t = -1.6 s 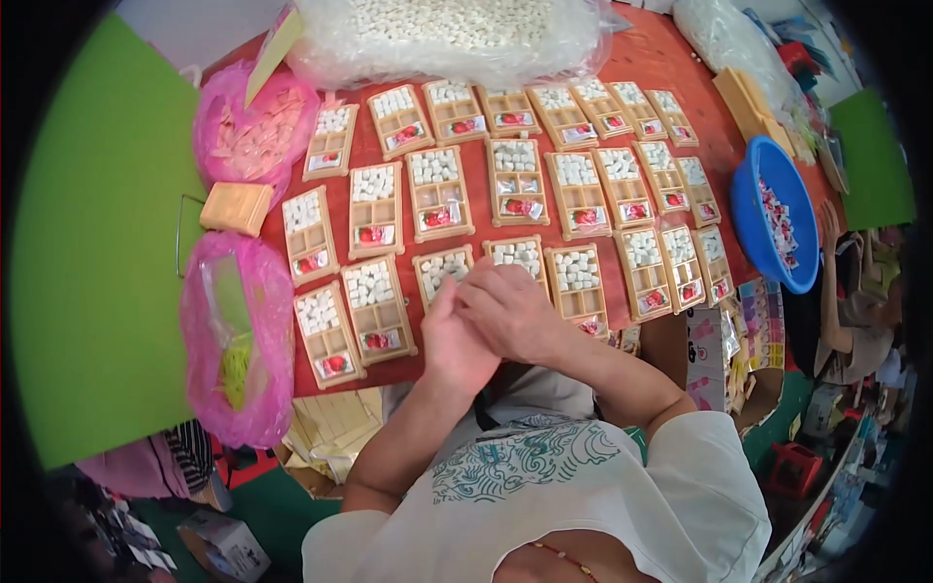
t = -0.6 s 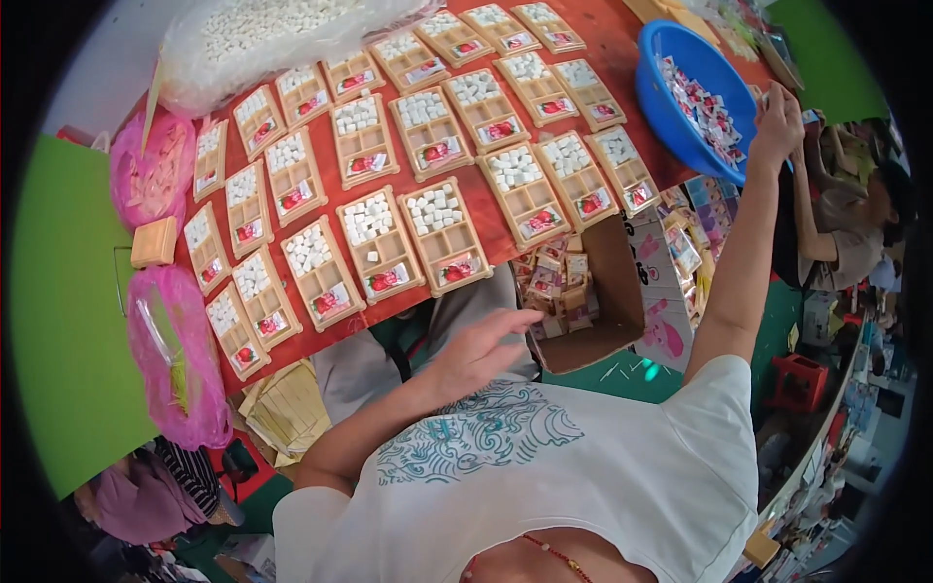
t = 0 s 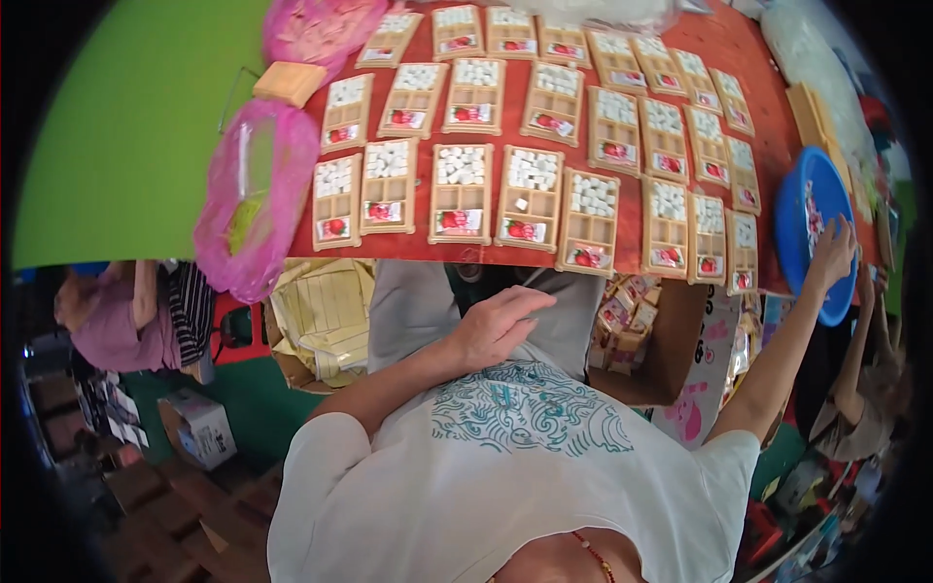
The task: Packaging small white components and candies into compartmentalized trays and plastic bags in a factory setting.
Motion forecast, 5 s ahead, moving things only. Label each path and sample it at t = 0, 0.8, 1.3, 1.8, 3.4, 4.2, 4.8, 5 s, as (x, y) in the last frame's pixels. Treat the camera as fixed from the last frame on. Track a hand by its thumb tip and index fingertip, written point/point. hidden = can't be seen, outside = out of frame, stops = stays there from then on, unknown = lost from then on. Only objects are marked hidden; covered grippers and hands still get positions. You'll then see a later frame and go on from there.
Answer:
stack of clear plastic lids: (251, 157) (251, 157) (251, 157) (251, 157) (251, 157) (276, 163) (277, 137) (388, 161)
left hand: (530, 325)/(548, 301) (493, 160)/(485, 122) (436, 158)/(422, 125) (360, 138)/(350, 109) outside (258, 164)/(252, 167) (254, 155)/(250, 148) (349, 171)/(347, 145)
right hand: (831, 219)/(840, 214) (534, 166)/(552, 121) (465, 151)/(477, 105) (381, 109)/(382, 69) unknown

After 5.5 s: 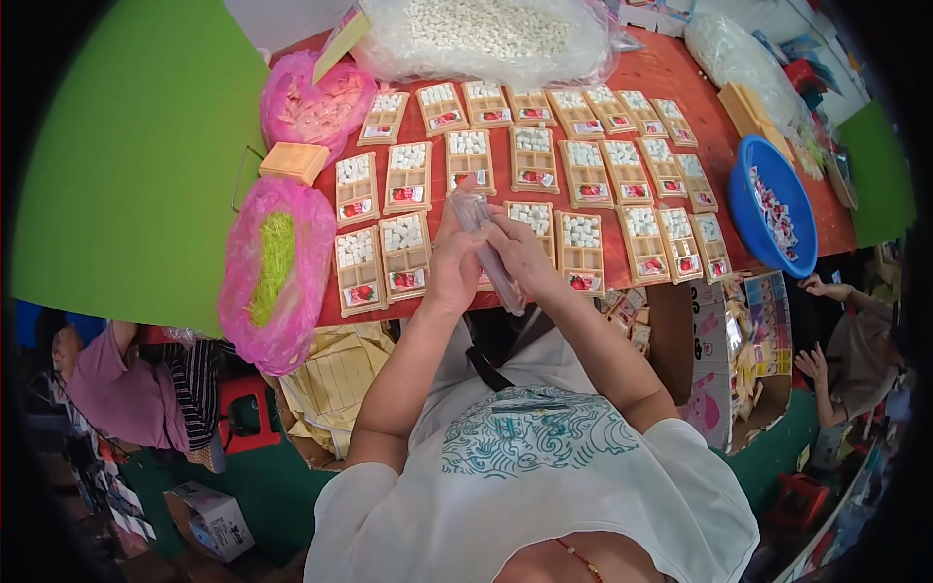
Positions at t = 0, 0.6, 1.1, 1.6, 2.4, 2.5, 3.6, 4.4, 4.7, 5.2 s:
stack of clear plastic lids: (488, 251) (496, 273) (507, 292) (514, 295) (519, 300) (520, 299) (558, 276) (563, 282) (557, 283) (530, 284)
left hand: (479, 232)/(474, 181) (484, 256)/(483, 201) (503, 272)/(507, 220) (508, 277)/(518, 227) (513, 276)/(523, 230) (511, 275)/(521, 229) (497, 247)/(512, 206) (553, 264)/(559, 276) (545, 263)/(551, 275) (516, 267)/(525, 271)
right hand: (484, 219)/(474, 232) (507, 241)/(502, 244) (504, 252)/(498, 264) (514, 257)/(504, 264) (524, 254)/(522, 268) (535, 248)/(531, 260) (570, 286)/(523, 258) (543, 292)/(535, 291) (536, 292)/(527, 278) (509, 304)/(529, 252)

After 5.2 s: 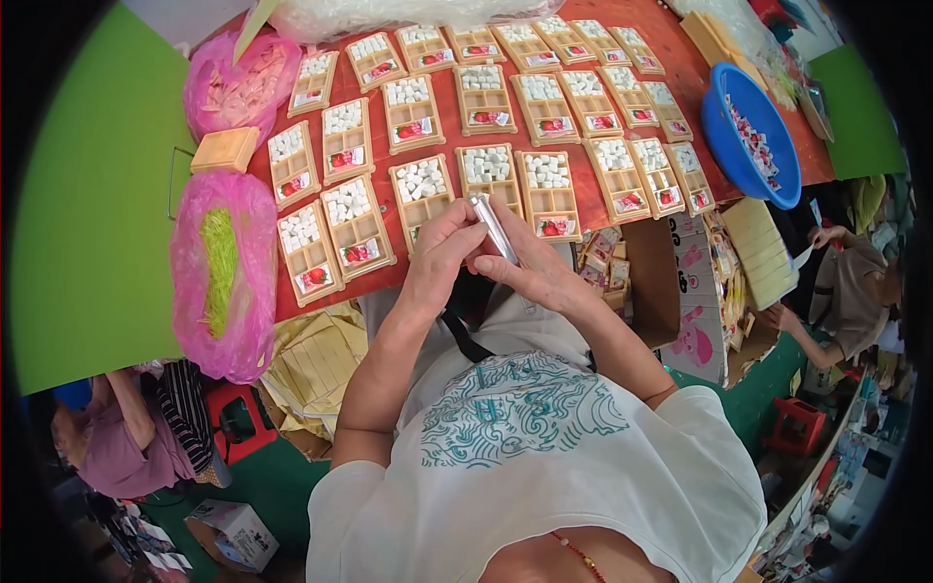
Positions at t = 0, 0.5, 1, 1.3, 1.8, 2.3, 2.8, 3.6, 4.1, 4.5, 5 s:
stack of clear plastic lids: (497, 238) (487, 243) (492, 253) (493, 254) (494, 256) (489, 254) (478, 256) (460, 243) (462, 249) (495, 220) (453, 230)
clear plastic lid: hidden hidden hidden hidden hidden hidden hidden hidden hidden (408, 227) (407, 247)
left hand: (478, 221)/(489, 225) (467, 226)/(487, 218) (464, 225)/(483, 220) (463, 222)/(483, 223) (461, 220)/(479, 224) (458, 218)/(474, 229) (441, 224)/(456, 231) (428, 216)/(437, 214) (427, 219)/(436, 220) (363, 217)/(374, 216) (373, 225)/(380, 223)
right hand: (476, 265)/(491, 201) (481, 267)/(471, 208) (482, 258)/(461, 217) (485, 254)/(462, 223) (485, 255)/(459, 231) (479, 255)/(458, 223) (473, 258)/(455, 218) (449, 244)/(430, 215) (457, 243)/(430, 223) (496, 212)/(468, 179) (441, 237)/(429, 187)

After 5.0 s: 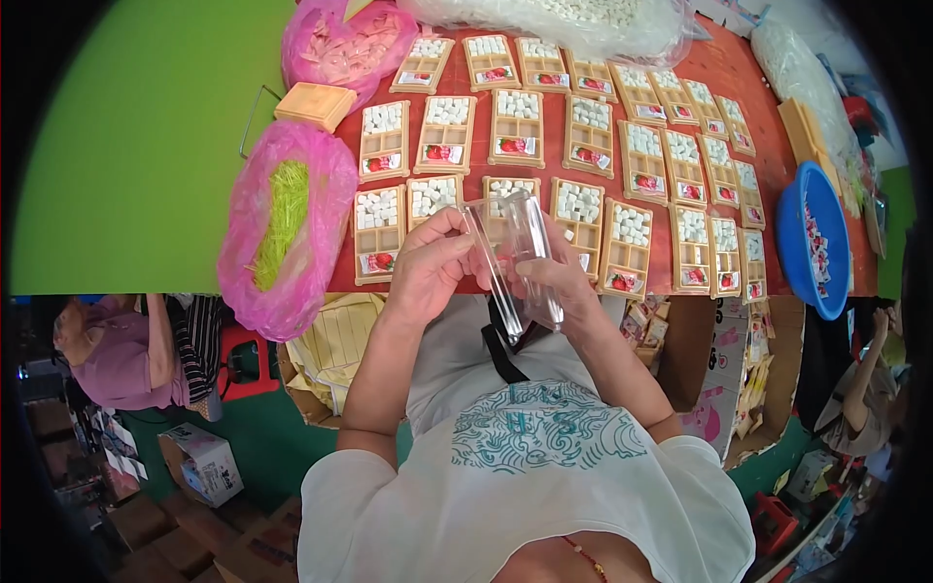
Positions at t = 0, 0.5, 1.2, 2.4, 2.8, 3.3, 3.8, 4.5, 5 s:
stack of clear plastic lids: (534, 259) (547, 265) (538, 269) (626, 210) (637, 217) (627, 239) (622, 251) (614, 247) (613, 255)
clear plastic lid: (496, 270) (511, 281) (510, 288) (513, 226) (538, 112) (523, 114) stops
left hand: (463, 234)/(470, 234) (480, 247)/(486, 249) (475, 250)/(485, 250) (482, 208)/(483, 209) (531, 144)/(543, 139) (622, 216)/(632, 216) (614, 215)/(621, 225) (603, 214)/(613, 217) (599, 216)/(601, 231)
right hand: (524, 265)/(519, 208) (535, 274)/(520, 231) (534, 282)/(511, 249) (633, 211)/(611, 176) (642, 217)/(623, 182) (608, 242)/(603, 193) (602, 255)/(596, 206) (597, 250)/(583, 207) (606, 246)/(581, 219)

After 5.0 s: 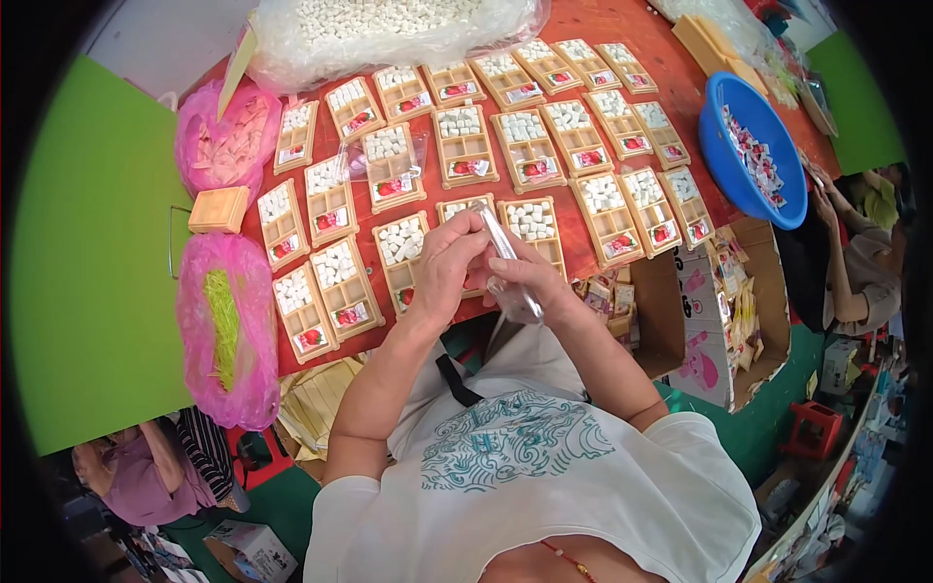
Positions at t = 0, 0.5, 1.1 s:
stack of clear plastic lids: (509, 264) (563, 223) (571, 229)
clear plastic lid: hidden (463, 221) (527, 132)
left hand: (480, 231)/(488, 245) (430, 195)/(445, 203) (521, 140)/(513, 116)
right hand: (492, 260)/(469, 238) (571, 206)/(554, 182) (599, 203)/(562, 182)

